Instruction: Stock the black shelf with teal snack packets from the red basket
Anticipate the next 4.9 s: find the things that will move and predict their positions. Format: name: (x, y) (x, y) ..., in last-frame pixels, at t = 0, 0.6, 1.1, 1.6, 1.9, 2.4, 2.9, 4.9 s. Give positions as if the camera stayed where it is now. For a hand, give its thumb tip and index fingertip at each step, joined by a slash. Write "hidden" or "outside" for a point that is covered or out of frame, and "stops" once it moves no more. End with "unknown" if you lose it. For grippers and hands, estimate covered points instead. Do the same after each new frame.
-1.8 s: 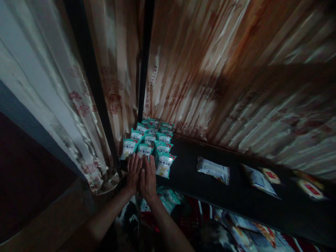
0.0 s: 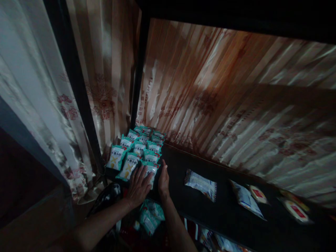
left hand: (150, 184)/(152, 173) (149, 182)/(152, 172) (150, 182)/(152, 173) (150, 183)/(151, 173) (150, 183)/(152, 172) (151, 184)/(152, 173) (143, 194)/(146, 182) (136, 216)/(135, 209)
right hand: (166, 166)/(163, 160) (165, 157)/(157, 154) unknown

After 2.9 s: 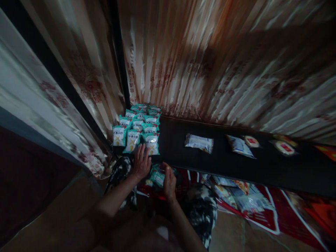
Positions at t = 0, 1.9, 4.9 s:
left hand: (150, 159)/(150, 149) (149, 177)/(147, 173) (149, 178)/(149, 178)
right hand: (168, 167)/(163, 164) (159, 176)/(158, 176) (161, 177)/(163, 173)

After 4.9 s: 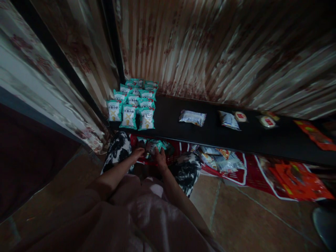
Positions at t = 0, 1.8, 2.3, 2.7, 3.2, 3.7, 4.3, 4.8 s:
teal snack packet: (151, 148) (152, 151) (153, 148) (156, 147) (158, 147) (154, 146) (152, 150) (150, 151)
left hand: (146, 150)/(145, 149) (148, 150)/(145, 147) (151, 151)/(147, 150) (153, 151)/(151, 150) (152, 153)/(151, 148) (152, 147)/(153, 149) stops

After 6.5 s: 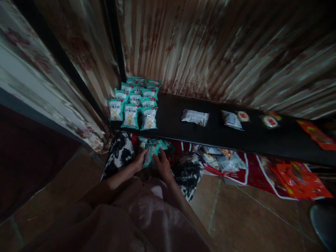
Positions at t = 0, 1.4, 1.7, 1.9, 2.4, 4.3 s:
teal snack packet: (149, 155) (160, 152) (162, 153) (163, 150) (164, 152) (173, 123)
right hand: (155, 155)/(159, 149) (165, 150)/(161, 152) unknown

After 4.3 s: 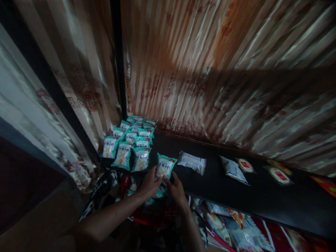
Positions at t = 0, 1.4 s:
teal snack packet: (165, 168) (165, 152)
left hand: (161, 177)/(157, 167) (163, 160)/(161, 153)

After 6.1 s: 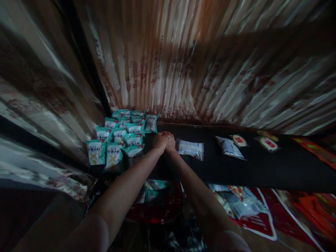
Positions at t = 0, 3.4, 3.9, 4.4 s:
teal snack packet: hidden (139, 189) (145, 196) (151, 200)
right hand: (162, 137)/(160, 134) (149, 187)/(147, 188) unknown

